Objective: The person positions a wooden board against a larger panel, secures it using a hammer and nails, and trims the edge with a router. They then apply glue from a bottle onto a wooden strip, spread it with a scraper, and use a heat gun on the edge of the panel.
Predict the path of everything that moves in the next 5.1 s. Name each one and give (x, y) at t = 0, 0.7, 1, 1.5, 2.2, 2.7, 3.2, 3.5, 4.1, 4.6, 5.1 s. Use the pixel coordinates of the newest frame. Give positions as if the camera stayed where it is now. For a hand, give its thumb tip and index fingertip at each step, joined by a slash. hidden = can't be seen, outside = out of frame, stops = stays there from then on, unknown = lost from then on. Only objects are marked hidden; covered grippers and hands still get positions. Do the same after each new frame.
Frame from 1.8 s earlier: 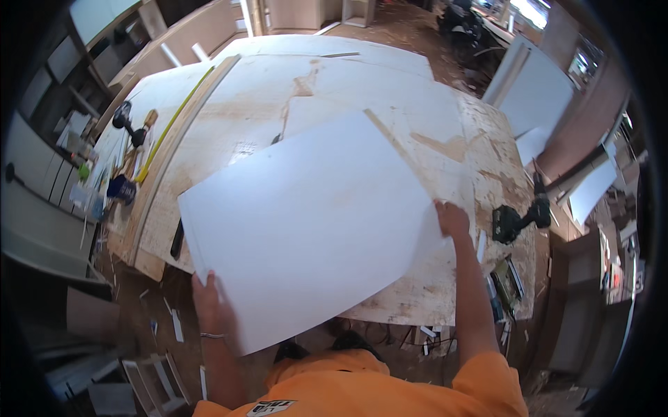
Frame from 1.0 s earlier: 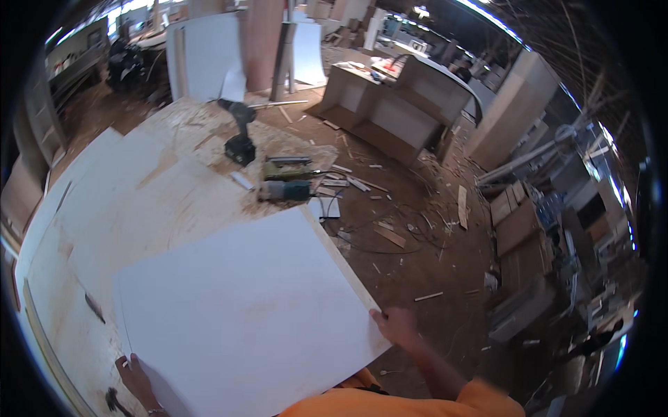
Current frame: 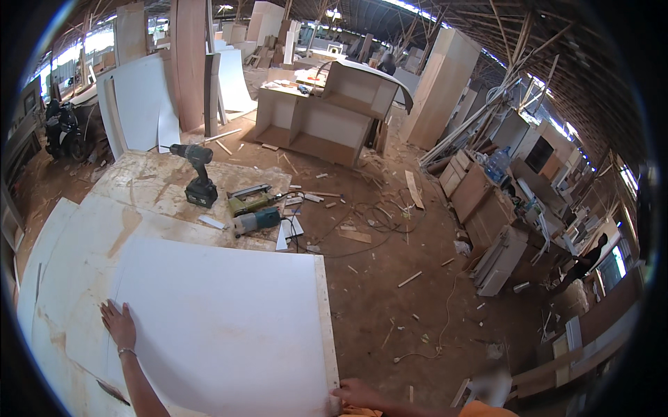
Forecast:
large white panel with wooden edge: (224, 323) (200, 311) (173, 295) (164, 287) (170, 293) stops
left hand: (123, 307)/(107, 303) (142, 362)/(125, 368) (106, 317)/(94, 325) (118, 320)/(100, 321) (165, 323)/(143, 329) (166, 299)/(145, 297) (342, 325)/(340, 313) (277, 262)/(254, 249) outside outside (270, 384)/(227, 395)
right hand: (329, 391)/(334, 390) (293, 369)/(301, 371) (244, 371)/(245, 369) (327, 374)/(331, 376) (368, 332)/(366, 336) (369, 346)/(367, 345) (380, 343)/(377, 344) (379, 348)/(378, 347) (400, 349)/(399, 348) (398, 359)/(399, 361) (387, 349)/(391, 347)

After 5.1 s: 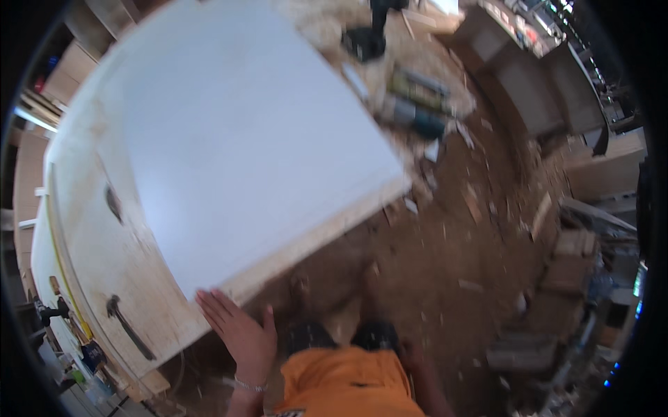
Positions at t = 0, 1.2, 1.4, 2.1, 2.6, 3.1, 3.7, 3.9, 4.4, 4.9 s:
left hand: (268, 311)/(211, 292) (456, 269)/(449, 251) (382, 233)/(375, 196) (436, 191)/(432, 169) (197, 296)/(175, 292) (378, 342)/(370, 338) (409, 359)/(402, 359) (375, 396)/(378, 387) (356, 399)/(355, 388) (315, 374)/(309, 364)
right hand: (396, 346)/(400, 346) (437, 297)/(435, 296) (436, 297)/(432, 297) (429, 313)/(431, 312) (440, 308)/(437, 309) (458, 261)/(452, 262) (454, 295)/(449, 296) (434, 312)/(433, 306) (323, 401)/(314, 393) (231, 290)/(236, 286)

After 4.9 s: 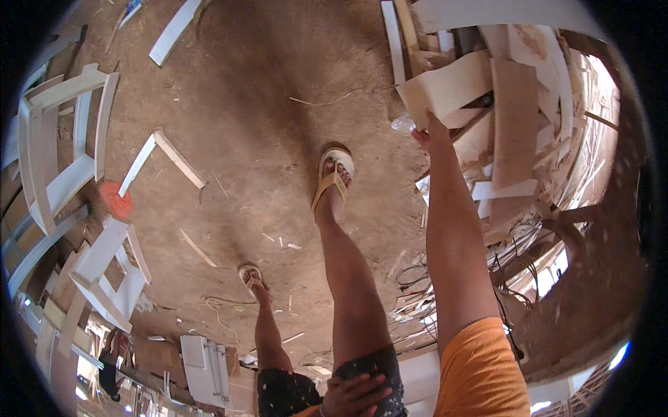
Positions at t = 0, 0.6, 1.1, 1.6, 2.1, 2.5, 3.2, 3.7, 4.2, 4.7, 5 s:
long white-faced plywood strip: (447, 89) (213, 252) hidden hidden hidden hidden hidden hidden hidden hidden hidden
left hand: (377, 406)/(387, 388) outside unknown
right hand: (427, 109)/(425, 116) (289, 326)/(284, 322) outside outside unknown

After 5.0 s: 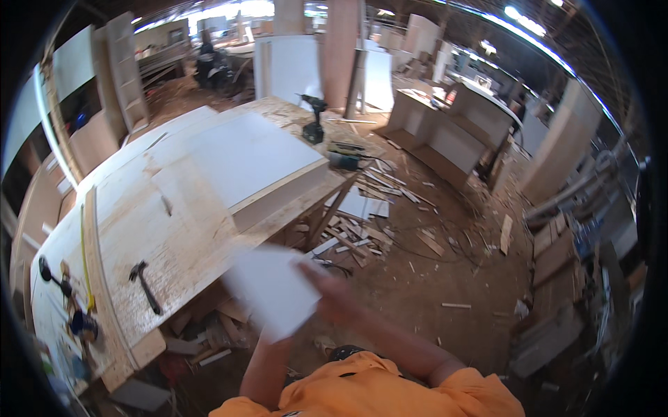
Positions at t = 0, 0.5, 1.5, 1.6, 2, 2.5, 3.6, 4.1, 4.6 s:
long white-faced plywood strip: (271, 287) (338, 263) (295, 227) (300, 213) (287, 212) (285, 214) (287, 219) (280, 228) (289, 215)
left hand: (280, 264)/(287, 255) (188, 226)/(191, 191) (183, 272)/(181, 271) (184, 263)/(181, 261) (183, 257)/(179, 258) (178, 258)/(168, 259) (190, 256)/(176, 252) (232, 219)/(227, 226) (238, 208)/(226, 196)
right hand: (312, 293)/(302, 260) (370, 295)/(362, 272) (387, 166)/(384, 168) (361, 158)/(356, 162) (341, 165)/(339, 162) (333, 172)/(332, 169) (338, 173)/(337, 170) (339, 169)/(338, 167) (335, 170)/(338, 172)

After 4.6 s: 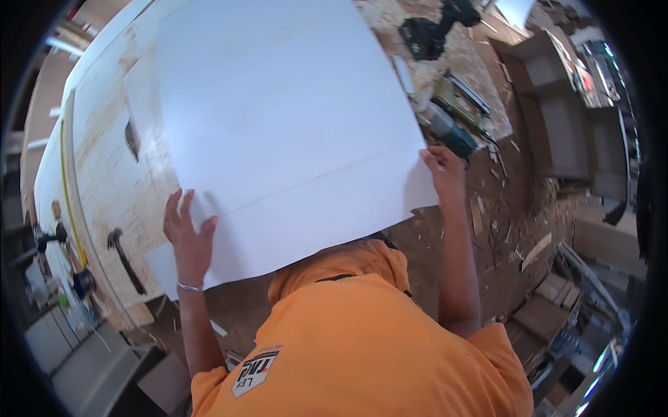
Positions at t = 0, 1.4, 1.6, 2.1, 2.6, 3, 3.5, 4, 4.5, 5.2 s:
long white-faced plywood strip: (303, 221) (286, 224) (276, 228) (239, 246) (285, 239) stops
claw hammer with black handle: (124, 261) (124, 261) (124, 261) (124, 261) (120, 249) (114, 240) (142, 281) (352, 395) (338, 412) outside
left hand: (210, 215)/(190, 193) (324, 188)/(306, 155) (250, 192)/(220, 168) (234, 209)/(197, 179) (119, 246)/(120, 239) (115, 247)/(111, 247) (132, 254)/(145, 239) (367, 372)/(361, 353) (363, 385)/(367, 366) outside/(441, 414)
right hand: (423, 153)/(425, 152) (409, 126)/(419, 122) (409, 123)/(421, 116) (264, 168)/(286, 186) (237, 175)/(252, 184) (215, 302)/(214, 291) outside outside outside (481, 416)/(483, 412)

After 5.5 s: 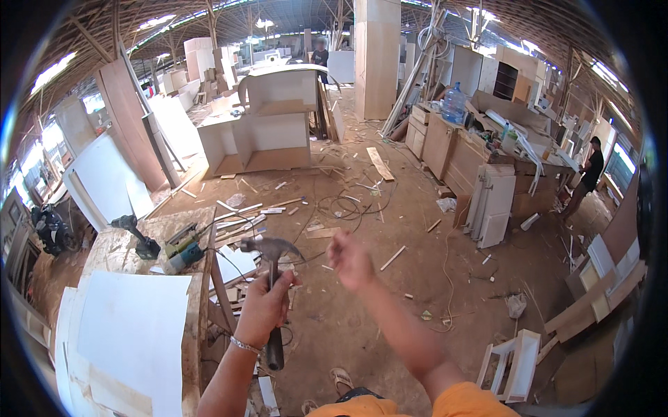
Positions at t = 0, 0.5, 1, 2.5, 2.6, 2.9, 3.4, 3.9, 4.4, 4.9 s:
long white-faced plywood strip: (170, 349) (170, 349) (170, 349) (170, 349) (170, 349) (170, 349) (170, 349) (170, 349) (170, 349) (179, 363)
claw hammer with black handle: (273, 292) (296, 306) outside outside outside (352, 122) (381, 307) (335, 413) (292, 348) (188, 271)
left hand: (288, 271)/(297, 287) (311, 293)/(313, 306) outside outside/(113, 386) (138, 411)/(116, 355) (378, 106)/(378, 94) (388, 294)/(388, 292) (323, 399)/(330, 398) (248, 376)/(250, 374) (178, 306)/(164, 300)
right hand: (345, 233)/(339, 237) (355, 274)/(354, 277) outside (494, 195)/(472, 178) (504, 191)/(483, 175) (454, 114)/(444, 114) (387, 288)/(378, 295) outside (312, 363)/(310, 358) (199, 276)/(199, 270)

